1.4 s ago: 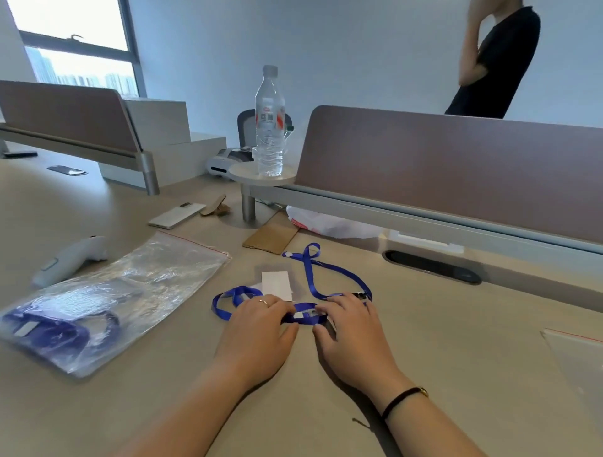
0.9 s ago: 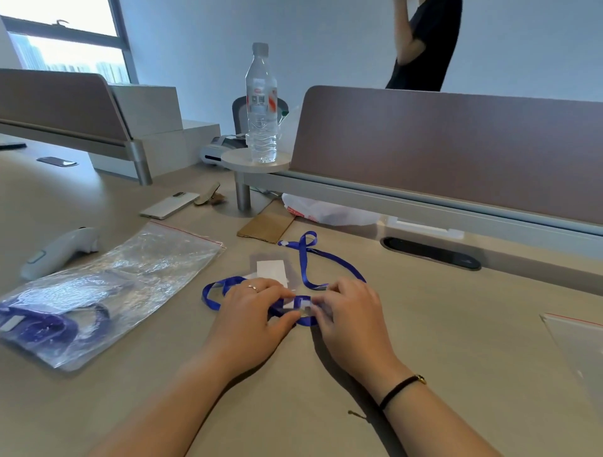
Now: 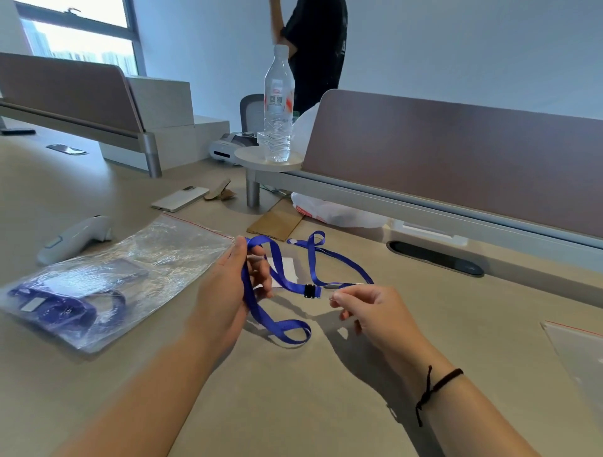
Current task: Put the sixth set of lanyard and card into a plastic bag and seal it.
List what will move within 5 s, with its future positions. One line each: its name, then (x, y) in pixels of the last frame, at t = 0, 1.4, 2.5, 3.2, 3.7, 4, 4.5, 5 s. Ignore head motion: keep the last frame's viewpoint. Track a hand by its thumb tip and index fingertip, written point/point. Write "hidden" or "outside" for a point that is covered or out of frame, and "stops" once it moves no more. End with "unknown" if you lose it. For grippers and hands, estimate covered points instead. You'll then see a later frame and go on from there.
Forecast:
blue lanyard: (269, 287) (336, 373) (341, 390) (341, 390) (367, 437) outside outside outside
white card in clear sleeve: (283, 270) (283, 270) (274, 274) (370, 350) (377, 414) (386, 438) (400, 448) (400, 448)
clear zip plastic bag: (579, 363) (579, 363) (579, 363) (579, 363) (579, 363) (579, 363) (579, 363) outside
left hand: (241, 237)/(268, 255) (279, 384)/(286, 372) (247, 309)/(251, 288) (267, 317)/(273, 295) (339, 399)/(343, 389) (350, 415)/(349, 399) (506, 397)/(504, 390) (600, 402)/(573, 376)
right hand: (335, 292)/(326, 298) (420, 450)/(411, 436) (269, 286)/(282, 282) (376, 378)/(380, 348) (388, 454)/(384, 409) outside/(383, 404) (600, 422)/(592, 404) outside

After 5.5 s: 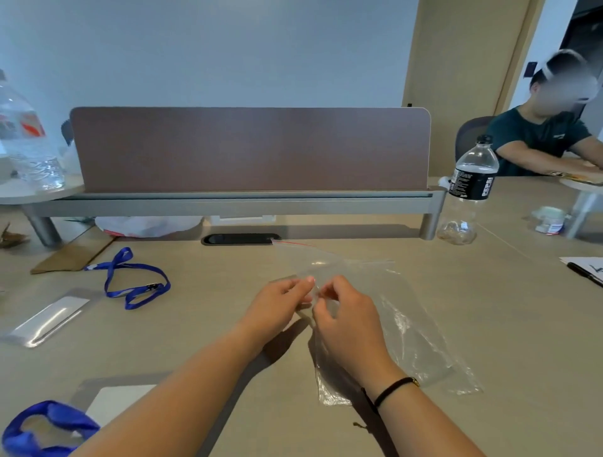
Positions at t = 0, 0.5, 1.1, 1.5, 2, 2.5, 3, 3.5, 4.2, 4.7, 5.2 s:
clear zip plastic bag: (382, 325) (283, 335) (235, 327) (214, 322) (218, 329) (217, 330) (214, 331) (204, 328) (199, 328) (217, 323) (203, 326)
left hand: (312, 277)/(317, 297) (193, 300)/(198, 290) (135, 338)/(146, 335) (135, 358)/(147, 338) (158, 349)/(165, 350) (152, 344)/(160, 353) (150, 345)/(154, 356) (154, 366)/(147, 346) (151, 337)/(147, 318) (133, 362)/(138, 321) (112, 389)/(118, 372)
right hand: (318, 298)/(318, 299) (272, 347)/(250, 333) (242, 348)/(226, 356) (130, 359)/(141, 338) (149, 367)/(150, 346) (148, 363)/(146, 352) (176, 344)/(170, 338) (184, 330)/(184, 333) (189, 322)/(179, 312) (243, 296)/(234, 283) (210, 308)/(203, 297)

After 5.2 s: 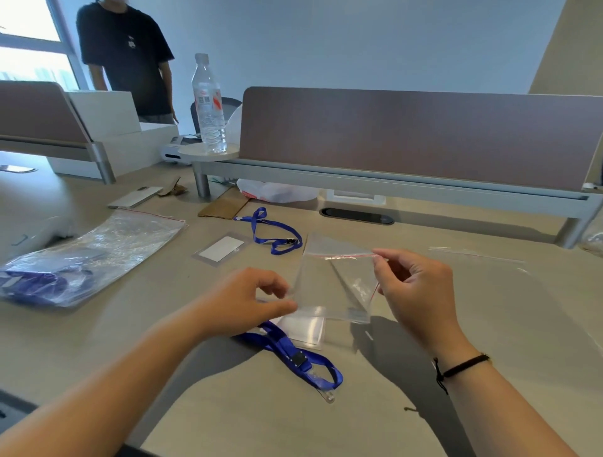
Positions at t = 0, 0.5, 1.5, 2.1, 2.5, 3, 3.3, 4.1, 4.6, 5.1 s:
blue lanyard: (287, 352) (285, 347) (276, 339) (222, 320) (227, 318) (304, 311) (341, 276) (337, 298) stops
white card in clear sleeve: (301, 326) (301, 326) (301, 326) (301, 326) (301, 326) (301, 326) (301, 326) (301, 326) (267, 330) (237, 311)
clear zip plastic bag: (334, 280) (336, 284) (333, 290) (332, 290) (332, 292) (340, 287) (351, 287) (333, 297) stops
left hand: (296, 303)/(294, 294) (272, 334)/(275, 330) (261, 334)/(260, 332) (242, 290)/(250, 297) (240, 284)/(235, 275) (307, 282)/(320, 265) (324, 230)/(325, 247) (257, 337)/(261, 290) (252, 347)/(261, 289) (203, 325)/(230, 290)
right hand: (377, 258)/(370, 249) (376, 260)/(368, 256) (367, 265)/(359, 263) (364, 268)/(356, 266) (362, 266)/(353, 268) (365, 259)/(354, 266) (373, 255)/(361, 264) (361, 266)/(351, 271) (363, 266)/(353, 270) (366, 266)/(356, 269)

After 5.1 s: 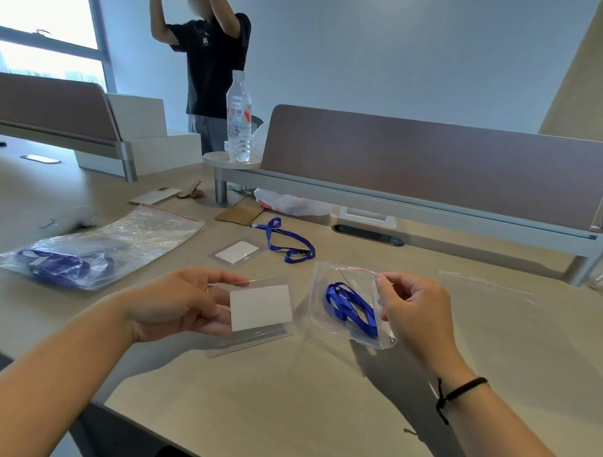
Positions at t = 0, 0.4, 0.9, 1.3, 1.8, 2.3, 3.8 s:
blue lanyard: (351, 308) (351, 307) (360, 306) (362, 305) (377, 293) hidden (240, 365)
white card in clear sleeve: (258, 307) (291, 322) (327, 308) (343, 315) (375, 299) hidden (206, 362)
clear zip plastic bag: (349, 306) (349, 307) (354, 304) (349, 313) (363, 300) (355, 298) (266, 279)
left hand: (222, 319)/(249, 289) (258, 313)/(272, 314) (281, 290)/(285, 290) (304, 305)/(302, 314) (332, 306)/(316, 313) (336, 294)/(336, 289) (292, 140)/(303, 125)
right hand: (382, 278)/(372, 280) (380, 277)/(370, 279) (381, 275)/(370, 277) (381, 273)/(372, 275) (388, 268)/(377, 268) (368, 275)/(360, 270) (309, 140)/(297, 151)

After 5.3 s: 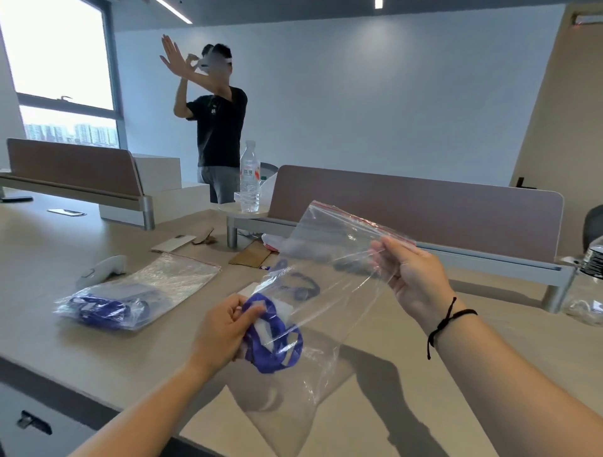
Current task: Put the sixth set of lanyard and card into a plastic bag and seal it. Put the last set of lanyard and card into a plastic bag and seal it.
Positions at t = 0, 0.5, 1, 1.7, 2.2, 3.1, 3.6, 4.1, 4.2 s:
blue lanyard: (271, 335) (215, 315) (114, 288) (121, 304) (108, 300) stops
white card in clear sleeve: (270, 332) (213, 310) (110, 282) hidden hidden hidden hidden (139, 283) (139, 283)
clear zip plastic bag: (311, 311) (259, 290) (163, 274) (153, 291) (147, 291) stops
blue lanyard: (294, 281) (294, 281) (294, 281) (294, 281) (294, 281) (288, 277) (292, 282) (277, 278) (278, 275)
left hand: (262, 307)/(257, 317) (186, 326)/(190, 318) (78, 293)/(80, 288) (136, 289)/(134, 277) (143, 318)/(136, 290) (276, 296)/(274, 281) (285, 292)/(284, 284) (292, 290)/(290, 291) (285, 295)/(288, 297)
right hand: (382, 241)/(378, 240) (318, 244)/(313, 244) (222, 236)/(219, 237) (200, 253)/(220, 247) (134, 307)/(144, 287) (293, 296)/(308, 284) (306, 290)/(303, 291) (279, 273)/(276, 272) (286, 266)/(281, 266)

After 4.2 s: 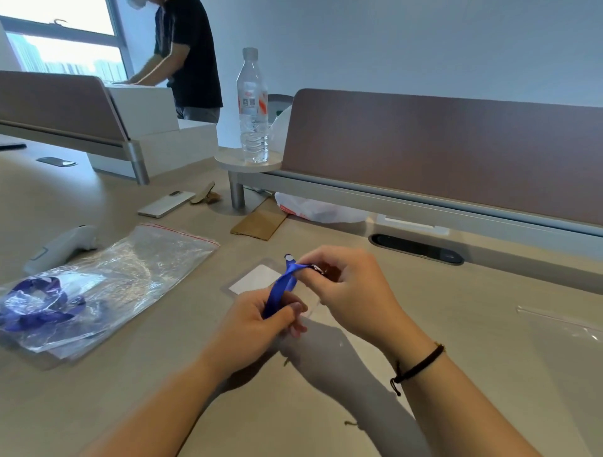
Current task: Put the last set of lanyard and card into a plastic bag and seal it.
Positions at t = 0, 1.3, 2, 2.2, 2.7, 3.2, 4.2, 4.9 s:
blue lanyard: (285, 281) (323, 287) (322, 362) (315, 371) (323, 379) stops
white card in clear sleeve: (254, 280) (254, 280) (254, 280) (254, 280) (234, 301) outside outside outside
clear zip plastic bag: (570, 367) (570, 367) (570, 367) (570, 367) (570, 367) (570, 367) outside (525, 425)
left hand: (298, 307)/(303, 309) (354, 210)/(340, 216) (298, 332)/(285, 335) (293, 327)/(284, 289) (230, 315)/(235, 319) outside (523, 423)/(525, 416) (441, 375)/(437, 367)
right hand: (298, 267)/(291, 268) (321, 272)/(274, 319) (360, 369)/(351, 369) (361, 382)/(351, 377) (364, 376)/(360, 358) (404, 368)/(398, 351) outside/(586, 419) outside

